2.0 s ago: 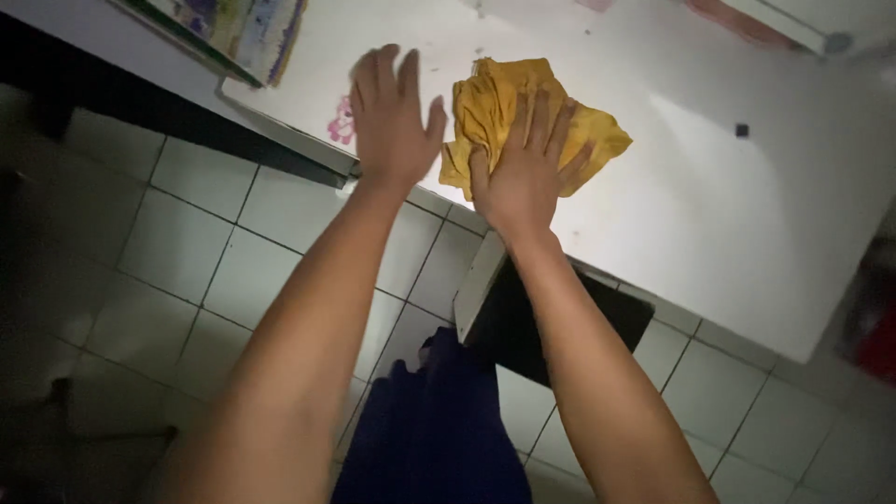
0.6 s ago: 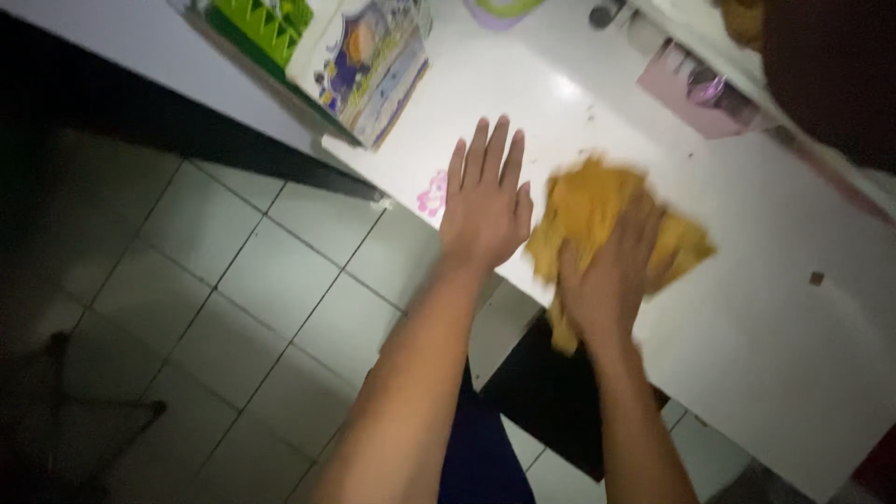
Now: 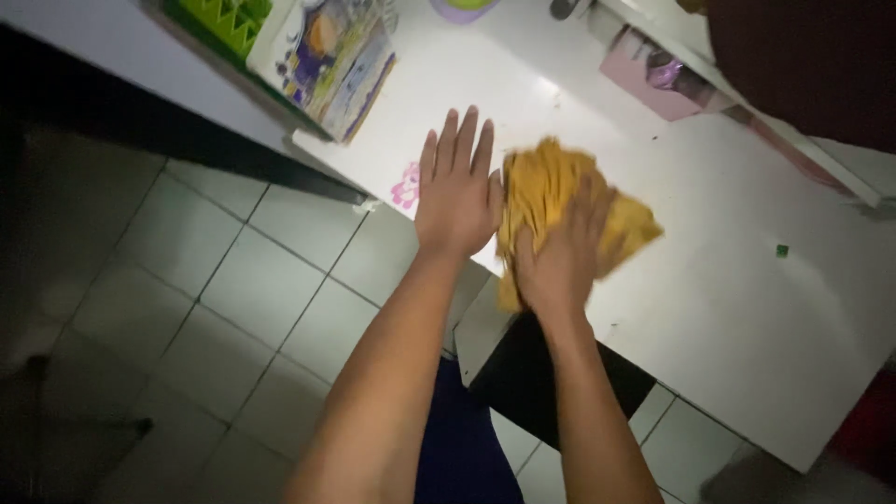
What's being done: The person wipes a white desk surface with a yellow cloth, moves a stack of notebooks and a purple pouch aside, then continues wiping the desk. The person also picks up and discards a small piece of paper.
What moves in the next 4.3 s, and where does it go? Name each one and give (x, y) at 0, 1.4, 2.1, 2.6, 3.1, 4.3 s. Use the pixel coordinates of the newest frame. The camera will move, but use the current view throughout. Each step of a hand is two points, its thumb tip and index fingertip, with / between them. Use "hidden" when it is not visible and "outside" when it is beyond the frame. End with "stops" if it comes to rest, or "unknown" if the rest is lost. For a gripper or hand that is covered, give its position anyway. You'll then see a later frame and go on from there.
yellow cloth: (567, 213) (640, 256) (586, 212) (551, 160) (568, 135) (577, 176)
right hand: (528, 224)/(577, 177) (607, 236)/(646, 211) (552, 210)/(600, 173) (506, 165)/(541, 125) (526, 134)/(561, 98) (533, 185)/(570, 128)

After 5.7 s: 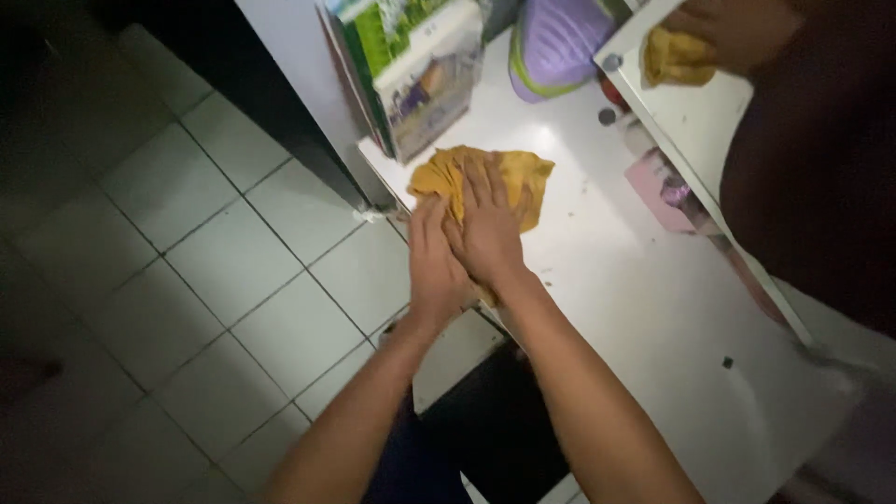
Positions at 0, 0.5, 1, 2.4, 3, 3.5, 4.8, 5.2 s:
yellow cloth: (480, 193) (602, 329) (568, 243) (549, 157) (545, 157) (559, 162) (543, 160) (551, 137)
purple pouch with green zipper: (557, 45) (557, 45) (557, 45) (557, 45) (557, 45) (557, 45) outside outside
left hand: (444, 236)/(445, 196) (484, 217)/(469, 174) (479, 219)/(472, 177) (491, 212)/(475, 163) (488, 205)/(470, 159) (525, 56)/outside outside (485, 4)/outside
right hand: (444, 217)/(460, 171) (580, 325)/(599, 296) (521, 238)/(562, 201) (517, 159)/(559, 138) (503, 162)/(558, 135) (511, 169)/(561, 144) (509, 163)/(557, 140) (527, 118)/(567, 89)

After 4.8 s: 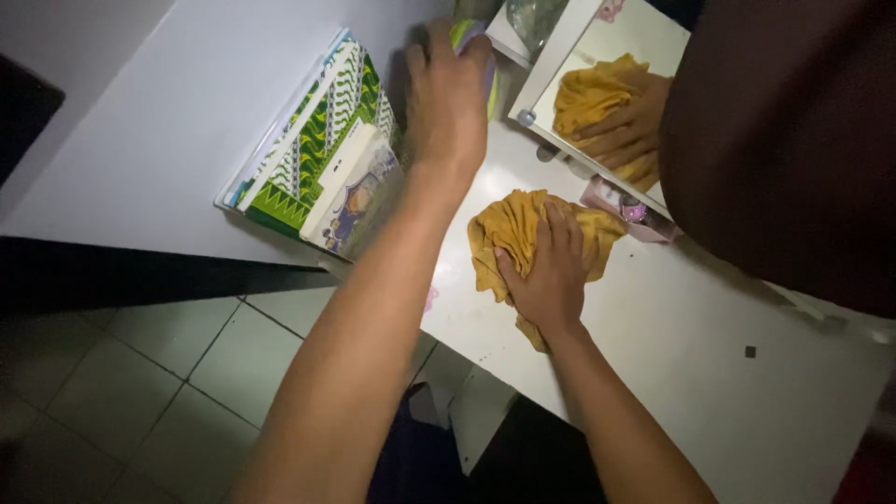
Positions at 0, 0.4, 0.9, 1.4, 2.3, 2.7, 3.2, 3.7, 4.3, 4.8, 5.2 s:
yellow cloth: (535, 249) (542, 240) (546, 242) (546, 242) (546, 242) (545, 255) (527, 217) (526, 218) (526, 208) (526, 230) (516, 219)
purple pouch with green zipper: (476, 63) (474, 71) (472, 85) (458, 70) (446, 94) stops
left hand: (476, 71)/(478, 57) (437, 115)/(481, 59) (454, 93)/(478, 22) (468, 130)/(476, 57) (483, 154)/(489, 105) (475, 259)/(478, 214) (475, 252)/(470, 208) (470, 253)/(465, 206) (467, 259)/(463, 209) (467, 253)/(462, 203) (473, 246)/(474, 197)
right hand: (499, 249)/(538, 213) (507, 211)/(537, 174) (459, 158)/(482, 98) (453, 143)/(457, 131) (467, 186)/(468, 157) (498, 281)/(521, 234) (479, 225)/(509, 177) (478, 228)/(491, 184) (470, 206)/(489, 164) (471, 221)/(489, 187) (488, 187)/(492, 170)

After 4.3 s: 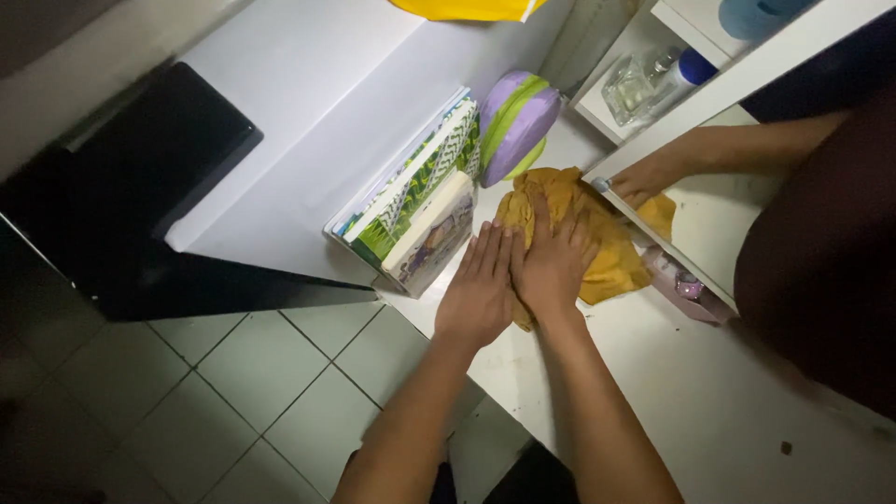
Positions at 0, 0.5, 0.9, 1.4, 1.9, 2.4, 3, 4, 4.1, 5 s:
yellow cloth: (571, 241) (568, 262) (559, 249) (545, 242) (540, 251) (536, 248) (477, 209) (477, 209) (477, 209) (512, 243)
small silver coin: (598, 194) (598, 194) (598, 194) (600, 198) (620, 232) (645, 273) (868, 479) outside outside hidden
left hand: (505, 282)/(509, 232) (506, 276)/(509, 226) (514, 270)/(523, 222) (522, 266)/(529, 233) (520, 267)/(524, 234) (517, 267)/(527, 230) (646, 369)/(685, 339) outside outside (523, 347)/(529, 322)
right hand: (516, 230)/(541, 193) (516, 245)/(539, 215) (539, 215)/(544, 199) (574, 221)/(591, 203) (588, 233)/(588, 218) (595, 259)/(608, 263) (747, 405)/(748, 392) outside outside (553, 386)/(577, 334)

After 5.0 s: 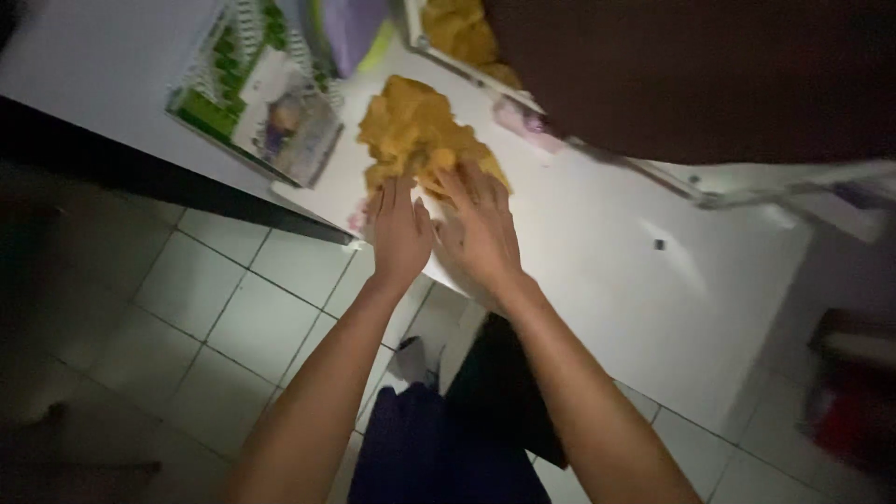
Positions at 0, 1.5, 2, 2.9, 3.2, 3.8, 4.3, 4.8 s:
yellow cloth: (424, 140) (477, 160) (520, 207) (507, 201) (502, 202) (508, 197) (494, 179) (493, 195)
left hand: (415, 204)/(415, 181) (418, 202)/(404, 159) (419, 201)/(405, 155) (426, 198)/(407, 154) (438, 205)/(438, 161) (438, 200)/(432, 160) (429, 195)/(416, 155) (419, 186)/(415, 155)
right hand: (437, 221)/(438, 168) (409, 130)/(424, 85) (441, 154)/(477, 130) (447, 168)/(481, 138) (498, 181)/(534, 159) (460, 191)/(479, 154) (420, 145)/(448, 105) (419, 172)/(424, 144)

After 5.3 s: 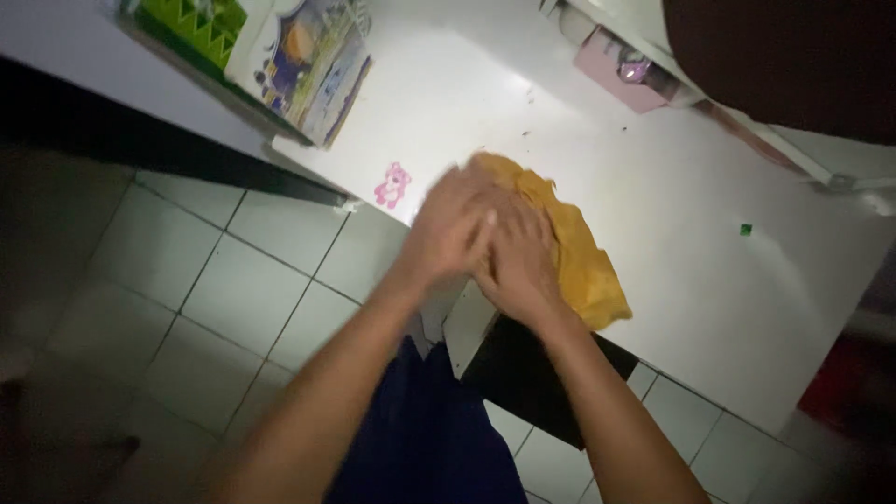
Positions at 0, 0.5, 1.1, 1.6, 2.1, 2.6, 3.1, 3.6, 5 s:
yellow cloth: (546, 238) (539, 205) (478, 168) (620, 193) (691, 260) (660, 273) (675, 260) (682, 265) (674, 269)
left hand: (499, 217)/(495, 202) (470, 195)/(475, 155) (428, 175)/(419, 124) (591, 189)/(594, 134) (662, 263)/(667, 209) (671, 217)/(645, 202) (681, 205)/(670, 195) stops
right hand: (473, 253)/(482, 206) (469, 200)/(482, 142) (425, 173)/(426, 112) (586, 184)/(622, 123) (653, 263)/(683, 201) (685, 242)/(686, 218) (717, 186)/(720, 194) (728, 186)/(731, 194) (725, 200)/(718, 195)

